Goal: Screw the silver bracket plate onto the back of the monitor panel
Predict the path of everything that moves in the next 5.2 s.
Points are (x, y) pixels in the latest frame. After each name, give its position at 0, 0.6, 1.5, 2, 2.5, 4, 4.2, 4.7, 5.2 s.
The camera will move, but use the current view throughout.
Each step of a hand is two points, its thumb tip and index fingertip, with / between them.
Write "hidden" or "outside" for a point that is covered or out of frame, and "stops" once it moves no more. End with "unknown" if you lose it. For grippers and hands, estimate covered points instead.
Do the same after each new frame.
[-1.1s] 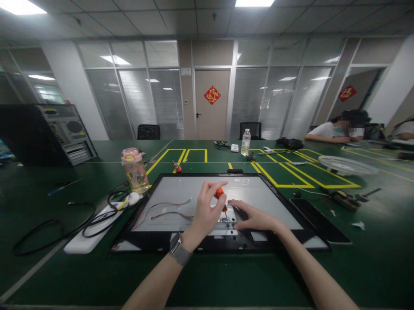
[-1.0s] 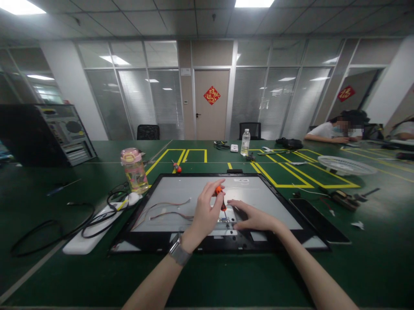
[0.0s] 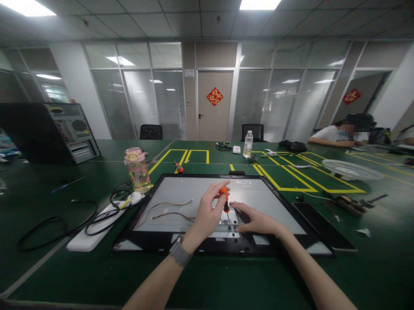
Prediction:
orange and black screwdriver: (226, 206) (226, 206) (225, 205) (225, 205) (224, 207) (227, 207) (223, 202) (198, 198) (201, 202)
left hand: (225, 196)/(231, 184) (225, 198)/(229, 181) (223, 195)/(229, 184) (222, 193)/(227, 183) (223, 194)/(227, 184) (225, 202)/(232, 185) (221, 195)/(223, 179) (200, 191)/(193, 180) (204, 194)/(198, 182)

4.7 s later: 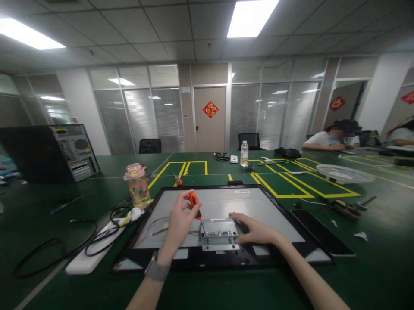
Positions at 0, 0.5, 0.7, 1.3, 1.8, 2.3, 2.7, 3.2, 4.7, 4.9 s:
orange and black screwdriver: (197, 211) (201, 214) (200, 215) (203, 218) (199, 218) stops
left hand: (199, 204)/(192, 193) (203, 206)/(197, 195) (203, 206)/(196, 195) (201, 205)/(203, 204) (192, 200)/(200, 199) (195, 201)/(202, 199) (197, 202)/(202, 201) (198, 202)/(201, 202) (195, 202)/(201, 194) (200, 204)/(202, 200)

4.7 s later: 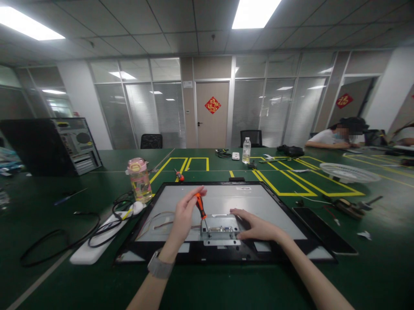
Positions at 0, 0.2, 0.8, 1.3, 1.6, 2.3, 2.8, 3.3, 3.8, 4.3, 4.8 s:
left hand: (198, 197)/(204, 189) (203, 199)/(204, 195) (207, 203)/(206, 199) (199, 195)/(205, 192) (196, 195)/(201, 192) (194, 193)/(200, 193) (195, 195)/(203, 190) (200, 197)/(203, 192) (200, 197)/(204, 194) (201, 198)/(204, 197) (202, 198)/(205, 194)

